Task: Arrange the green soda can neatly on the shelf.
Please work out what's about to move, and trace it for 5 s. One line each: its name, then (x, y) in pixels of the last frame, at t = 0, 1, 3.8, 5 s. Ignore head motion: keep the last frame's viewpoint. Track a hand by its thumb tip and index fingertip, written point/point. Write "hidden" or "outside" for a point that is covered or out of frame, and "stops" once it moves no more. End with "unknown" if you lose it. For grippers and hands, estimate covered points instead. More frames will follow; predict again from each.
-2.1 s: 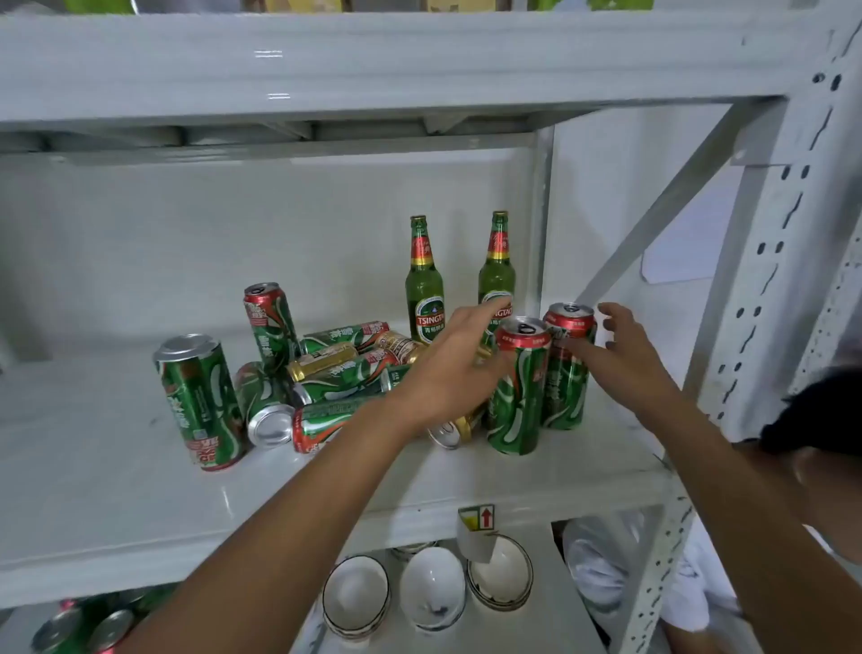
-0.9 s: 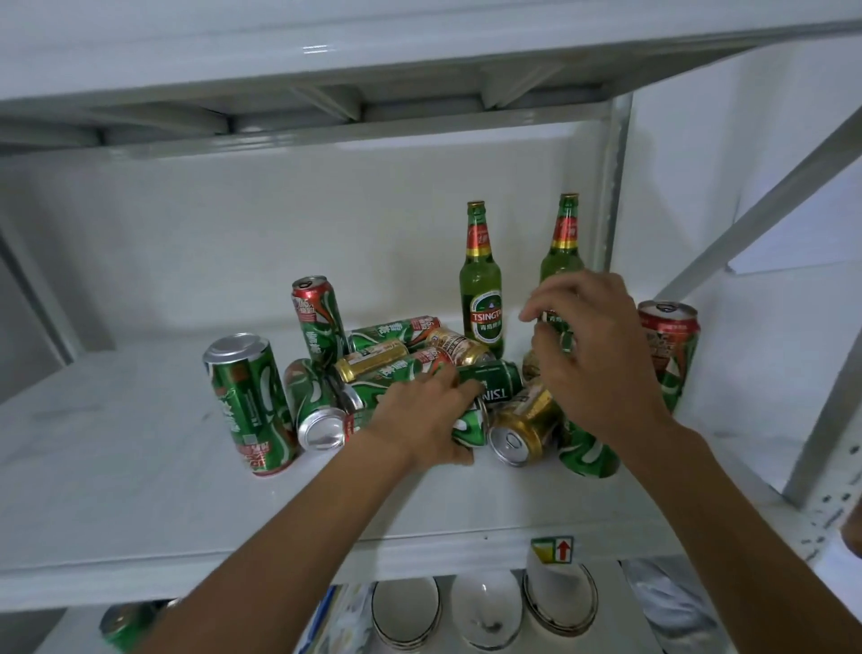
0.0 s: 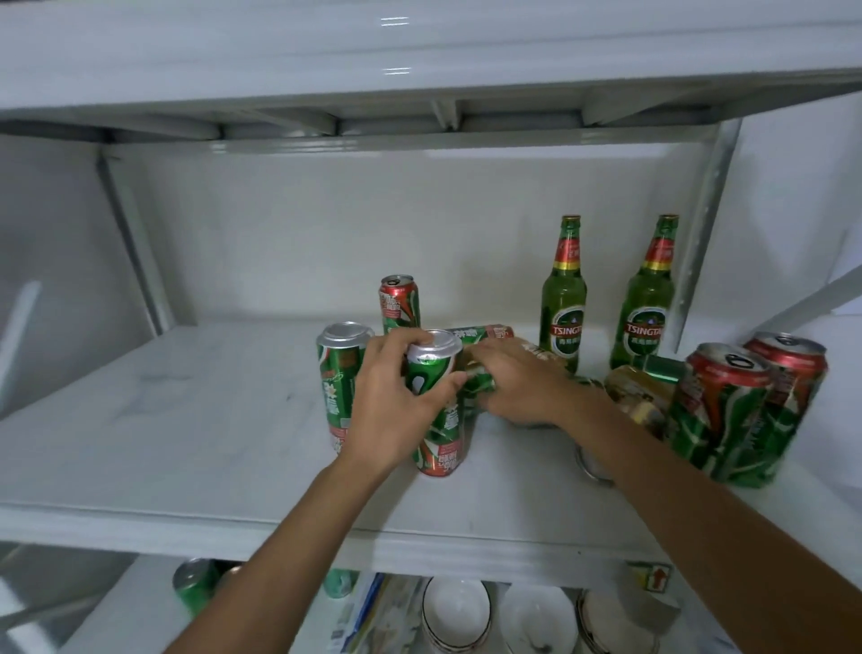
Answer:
tall green can with red rim: (436, 402) (373, 427) (297, 404) (297, 404)
tall green can with red rim: (416, 399) (416, 399) (410, 398) (362, 318)
tall green can with red rim: (478, 334) (478, 334) (461, 349) (463, 327)
left hand: (462, 377)/(433, 340) (403, 407)/(380, 365) (368, 365)/(385, 353) (365, 332)/(357, 297)
right hand: (476, 397)/(461, 359) (460, 356)/(473, 328) (482, 345)/(488, 335) (453, 326)/(449, 289)

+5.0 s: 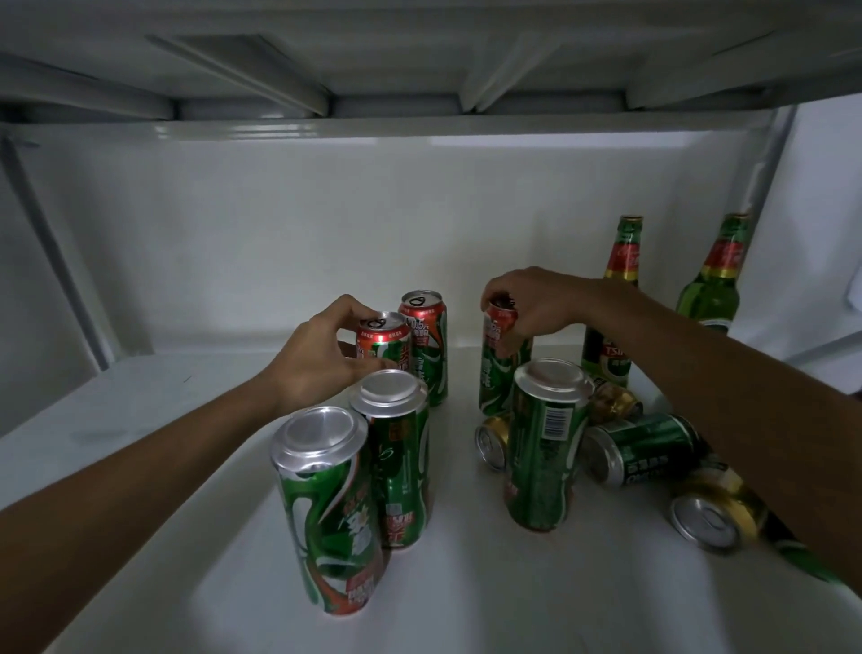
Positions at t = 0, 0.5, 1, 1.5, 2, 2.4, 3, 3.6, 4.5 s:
tall green can with red rim: (384, 351) (392, 350) (473, 368) stops
tall green can with red rim: (504, 353) (528, 341) stops
gold can: (721, 502) (721, 502) (721, 502) (733, 488) (717, 489) (715, 491) (676, 503) (607, 548) (607, 550)
gold can: (740, 422) (740, 422) (740, 422) (740, 422) (732, 429) (727, 431) (730, 425) (754, 414) (695, 519)
left hand: (394, 372)/(378, 325) (380, 326)/(379, 303) (547, 274)/(526, 265) (780, 527)/(759, 448) (763, 551)/(731, 446) (745, 543)/(731, 445) (705, 535)/(690, 475) (650, 571)/(639, 501) (637, 523)/(698, 496)
right hand: (496, 355)/(482, 307) (554, 308)/(548, 281) (705, 329)/(692, 329) (705, 383)/(680, 366) (715, 424)/(699, 413) (720, 423)/(702, 416) (724, 423)/(704, 398) (756, 416)/(700, 364) (732, 409)/(700, 403)

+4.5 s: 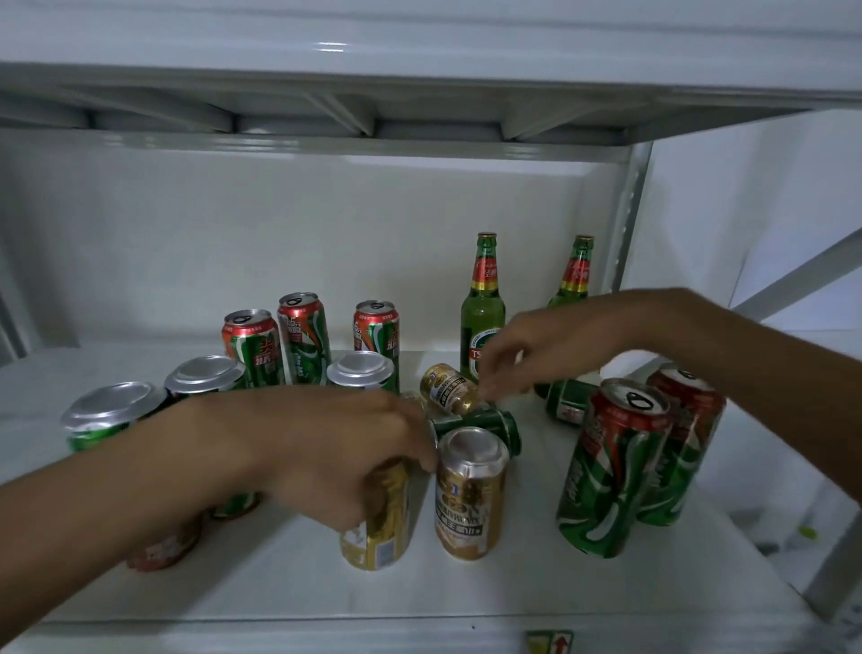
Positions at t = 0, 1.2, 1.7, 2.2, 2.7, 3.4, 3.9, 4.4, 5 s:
gold can: (377, 515) (372, 498) stops
gold can: (396, 418) (396, 418) (396, 418) (396, 418) (396, 418) (405, 423) (404, 432) (403, 433) (412, 436)
gold can: (451, 391) (451, 391) (451, 391) (451, 391) (451, 391) (449, 375) (500, 392) (450, 388) (498, 383)
short green Tsingtao can: (482, 427) (482, 435) (473, 410) stops
short green Tsingtao can: (572, 402) (558, 411) (565, 410) (548, 413) stops
left hand: (378, 485)/(446, 467) (513, 466)/(518, 436) (484, 430)/(507, 388) (479, 421)/(497, 380) (463, 399)/(495, 354) (422, 427)/(411, 408) (414, 427)/(439, 401) (392, 411)/(390, 398) (395, 430)/(385, 414)
right hand: (474, 392)/(481, 392) (565, 400)/(565, 398) (564, 411)/(558, 400) (563, 392)/(545, 369) (533, 396)/(541, 385) (466, 399)/(492, 396) (484, 399)/(502, 398) (498, 399)/(503, 392) (503, 397)/(497, 379)

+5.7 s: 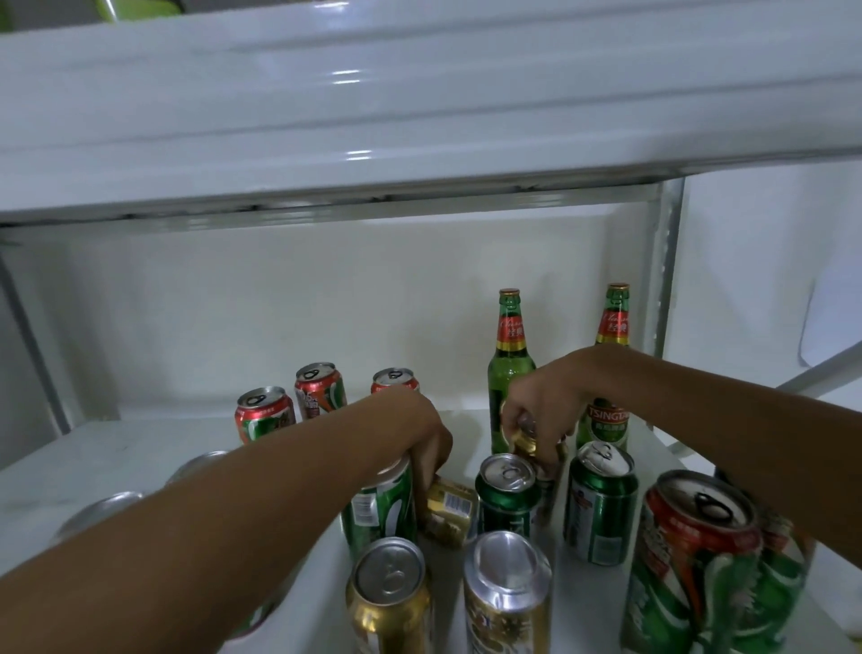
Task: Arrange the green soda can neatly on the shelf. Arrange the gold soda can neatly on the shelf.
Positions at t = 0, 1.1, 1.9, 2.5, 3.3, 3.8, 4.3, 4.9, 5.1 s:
tall green can with red rim: (199, 467) (199, 467) (199, 467) (245, 543) (164, 521) (116, 508) (12, 521) (30, 507) (30, 505)
tall green can with red rim: (101, 516) (101, 516) (89, 635) (102, 628) outside outside outside outside outside
gold can: (450, 511) (438, 496) stops
gold can: (539, 461) (523, 447) stops
left hand: (425, 509)/(408, 480) (452, 433)/(459, 405) (128, 539)/(157, 481) (65, 620)/(127, 500) outside outside outside outside outside
right hand: (548, 465)/(511, 436) (502, 416)/(475, 382) (268, 455)/(241, 441) (243, 565)/(163, 469) unknown

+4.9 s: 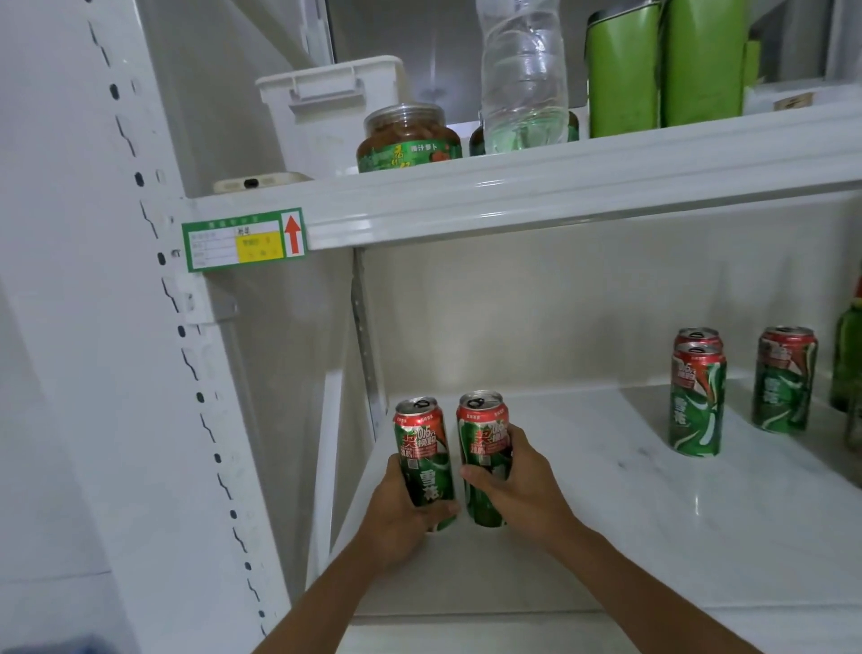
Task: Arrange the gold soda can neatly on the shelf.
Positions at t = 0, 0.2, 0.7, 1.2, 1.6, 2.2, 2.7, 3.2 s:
left hand: (455, 513)/(426, 458) (454, 513)/(426, 455) (513, 434)/(505, 394) outside outside outside outside outside
right hand: (458, 470)/(484, 430) (457, 470)/(479, 430) (626, 438)/(637, 419) outside outside outside outside outside

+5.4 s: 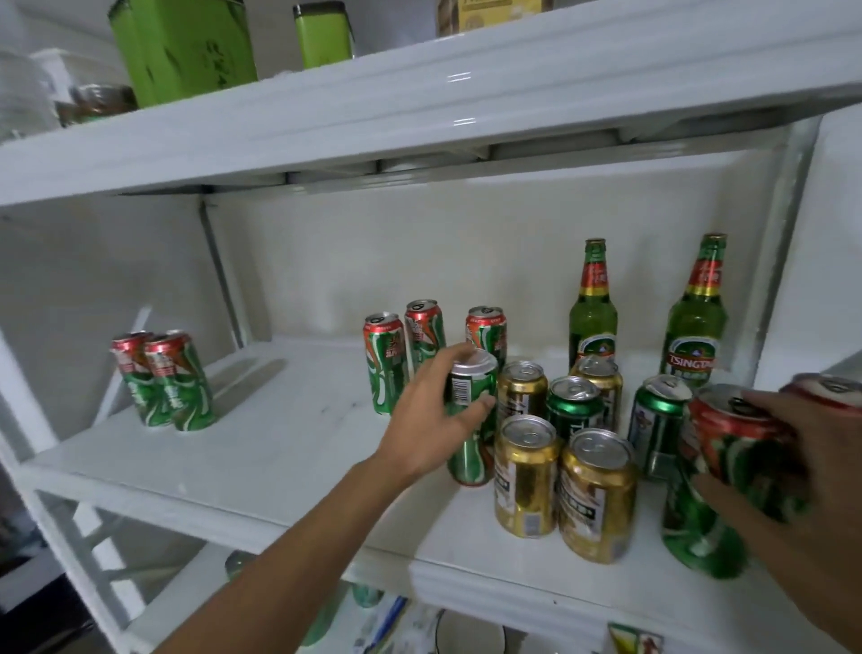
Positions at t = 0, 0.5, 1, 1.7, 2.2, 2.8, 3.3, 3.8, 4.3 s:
tall green can with red rim: (471, 418) (468, 416) (462, 404) (422, 424) (436, 431) (8, 545) outside outside outside
tall green can with red rim: hidden (726, 480) (726, 480) (728, 482) (528, 492) (179, 510) outside outside outside
left hand: (494, 398)/(473, 343) (501, 488)/(468, 421) (472, 466)/(446, 427) (437, 402)/(419, 360) (468, 451)/(425, 386) (59, 538)/outside outside outside outside

